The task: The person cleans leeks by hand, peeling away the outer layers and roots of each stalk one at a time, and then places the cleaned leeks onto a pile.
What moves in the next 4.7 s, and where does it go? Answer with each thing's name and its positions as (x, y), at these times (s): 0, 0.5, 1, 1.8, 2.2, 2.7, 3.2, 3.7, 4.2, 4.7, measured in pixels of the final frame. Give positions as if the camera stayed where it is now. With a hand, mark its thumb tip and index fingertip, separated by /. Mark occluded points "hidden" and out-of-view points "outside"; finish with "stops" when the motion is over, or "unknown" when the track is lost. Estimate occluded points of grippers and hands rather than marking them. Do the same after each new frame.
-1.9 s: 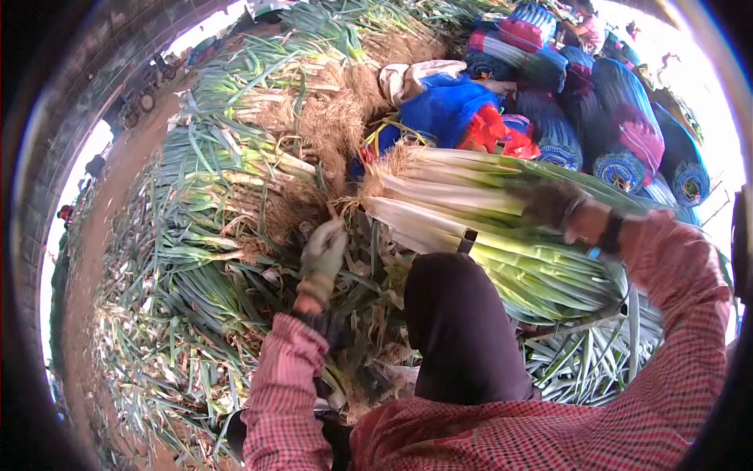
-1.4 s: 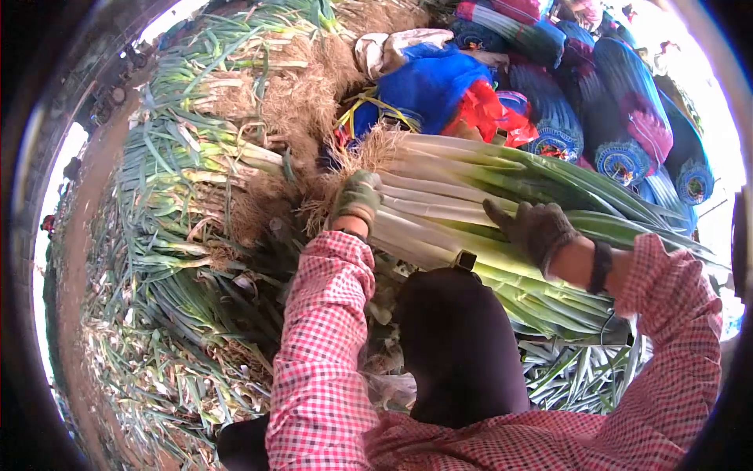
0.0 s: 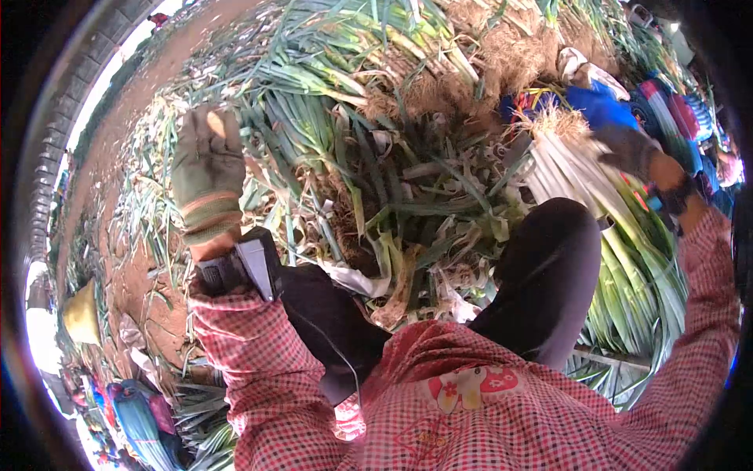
leek with white stalk and green leaves: (341, 89) (341, 89) (328, 91) (311, 98) (295, 120) (326, 123) (346, 110) (341, 120) (371, 121) (358, 131)
left hand: (190, 122)/(199, 114) (233, 164)/(237, 157) (284, 159)/(293, 153) (322, 174)/(332, 174) (287, 143)/(301, 143) (284, 122)/(303, 110) (347, 112)/(370, 105) (312, 103)/(367, 93) (336, 98)/(357, 94) (369, 121)/(369, 118)
right hand: (599, 161)/(591, 139) (401, 206)/(398, 199) (358, 105)/(362, 90) (329, 140)/(335, 138) (367, 169)/(365, 166) (407, 172)/(409, 136) (395, 123)/(408, 116) (395, 127)/(399, 119) (391, 154)/(380, 137) (401, 146)/(410, 129)

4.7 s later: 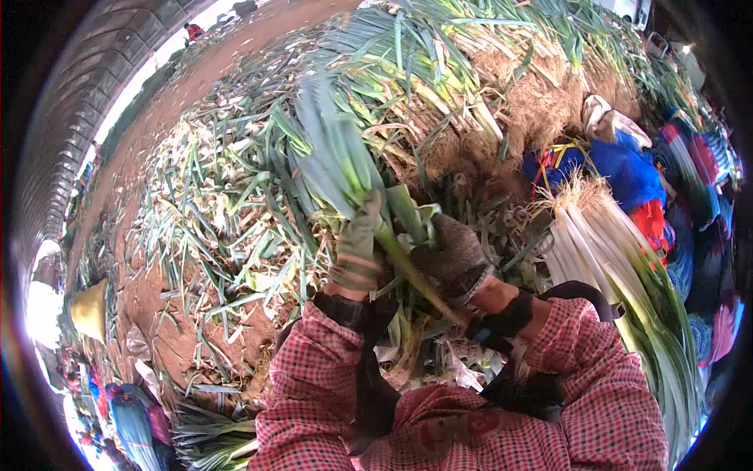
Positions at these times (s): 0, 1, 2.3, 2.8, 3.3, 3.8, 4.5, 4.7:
leek with white stalk and green leaves: (371, 218) (300, 248) (339, 267) (261, 265) (255, 291) (263, 298) (275, 303) (259, 255)
left hand: (383, 207)/(384, 199) (267, 218)/(283, 201) (276, 228)/(340, 218) (199, 234)/(227, 212) (192, 247)/(212, 231) (209, 243)/(229, 232) (234, 234)/(242, 233) (212, 254)/(219, 253)
right hand: (413, 246)/(424, 225) (366, 266)/(367, 246) (413, 298)/(408, 290) (437, 270)/(426, 242) (441, 347)/(398, 338) (409, 344)/(402, 319) (486, 421)/(480, 396) (521, 413)/(529, 359)

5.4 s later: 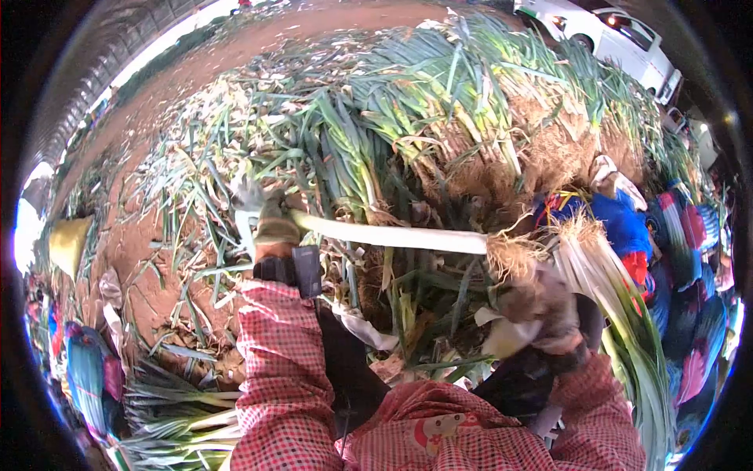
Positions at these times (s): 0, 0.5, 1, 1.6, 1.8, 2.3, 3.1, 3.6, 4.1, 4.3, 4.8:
leek with white stalk and green leaves: (324, 226) (333, 183) (372, 181) (385, 187) (379, 183) (415, 181) (405, 178) (348, 190) (395, 167) (400, 167) (403, 168)
left hand: (278, 188)/(278, 194) (296, 178)/(304, 172) (342, 152)/(338, 136) (364, 148)/(370, 134) (362, 150)/(364, 139) (417, 172)/(416, 153) (382, 168)/(380, 160) (309, 149)/(313, 160) (363, 156)/(358, 143) (370, 160)/(363, 146) (377, 161)/(365, 146)
right hand: (541, 276)/(521, 260) (472, 284)/(461, 261) (454, 209)/(455, 194) (454, 223)/(458, 214) (451, 228)/(454, 219) (449, 215)/(451, 200) (527, 180)/(529, 178) (529, 221)/(530, 215) (496, 220)/(502, 186) (502, 206)/(507, 182) (501, 209)/(506, 194)

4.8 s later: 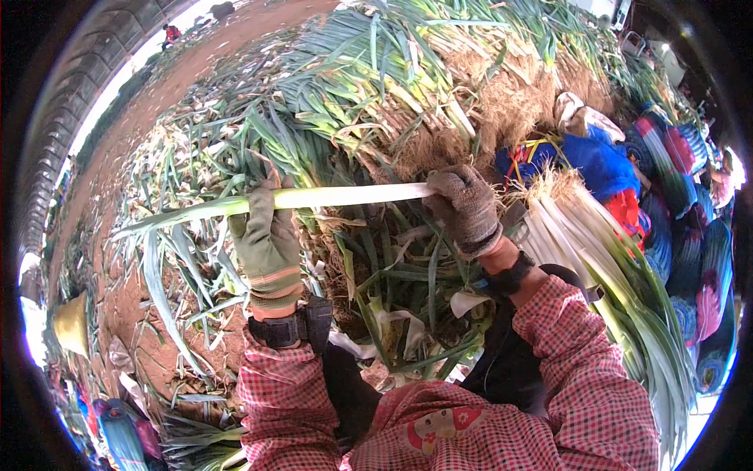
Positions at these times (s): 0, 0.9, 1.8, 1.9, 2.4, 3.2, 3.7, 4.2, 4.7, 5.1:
leek with white stalk and green leaves: (294, 198) (272, 205) (406, 201) (433, 196) hidden (652, 262) (648, 250) (649, 245) (652, 239) (652, 239)
left hand: (264, 200)/(249, 188) (219, 212)/(224, 204) (371, 215)/(353, 199) (398, 227)/(391, 199) (425, 258)/(423, 240) (543, 197)/(543, 182) (576, 205)/(584, 198) (562, 213)/(565, 207) (560, 214)/(562, 207) (563, 209)/(565, 206)
right hand: (433, 202)/(433, 183) (483, 172)/(486, 168) (401, 221)/(388, 186) (437, 200)/(418, 169) unknown

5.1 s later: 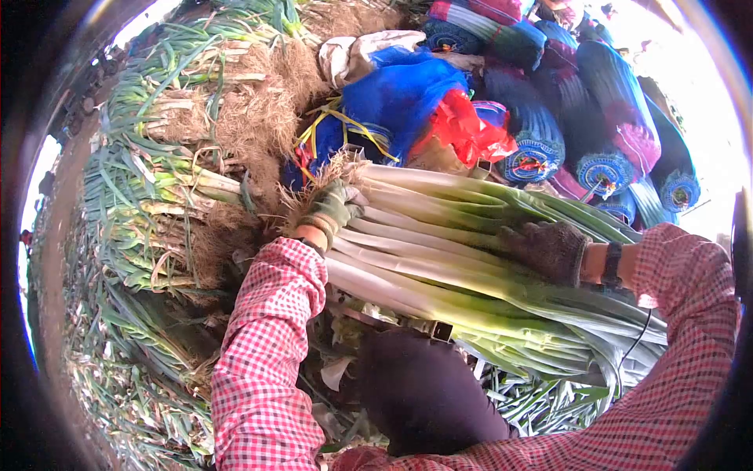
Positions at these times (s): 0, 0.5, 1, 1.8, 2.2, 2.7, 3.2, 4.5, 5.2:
leek with bent green leaves: hidden hidden (147, 424) (155, 363) (155, 359) (168, 420) outside (150, 464) outside
left hand: (359, 207)/(360, 201) (365, 210)/(363, 185) (144, 443)/(142, 440) (171, 467)/(166, 459) (174, 459)/(169, 448) (164, 452)/(164, 442) (192, 422)/(195, 416) outside/(141, 457) (134, 457)/(135, 450)
right hand: (527, 253)/(506, 233) (512, 257)/(488, 239) (382, 251)/(342, 227) (185, 368)/(181, 349) (187, 365)/(186, 352) (217, 415)/(212, 416) outside (190, 469)/(192, 463) outside/(176, 463)

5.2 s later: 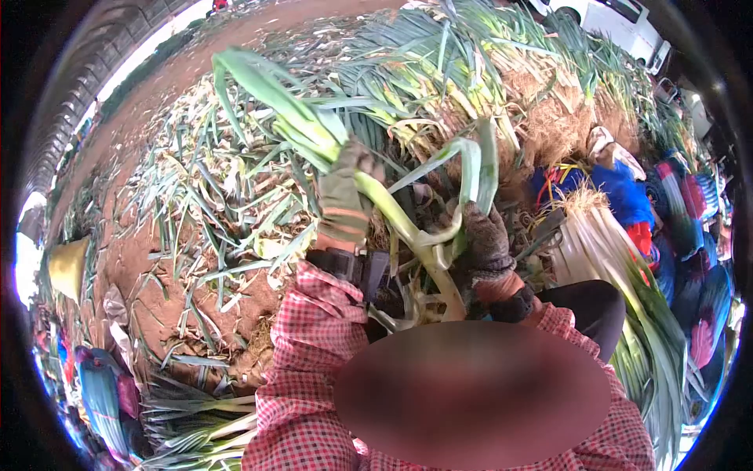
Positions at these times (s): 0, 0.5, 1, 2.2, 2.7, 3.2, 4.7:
leek with bent green leaves: (367, 186) (317, 207) (277, 217) (320, 200) (342, 161) (395, 158) (417, 151)
left hand: (352, 143)/(361, 144) (274, 158)/(273, 169) (229, 200)/(235, 200) (257, 181)/(265, 177) (292, 162)/(297, 146) (389, 149)/(388, 140) (378, 158)/(379, 146)
right hand: (466, 204)/(457, 195) (466, 311)/(467, 296) (542, 348)/(532, 331) (564, 224)/(560, 219) (453, 227)/(449, 208) (426, 209)/(422, 174) (544, 140)/(557, 136)

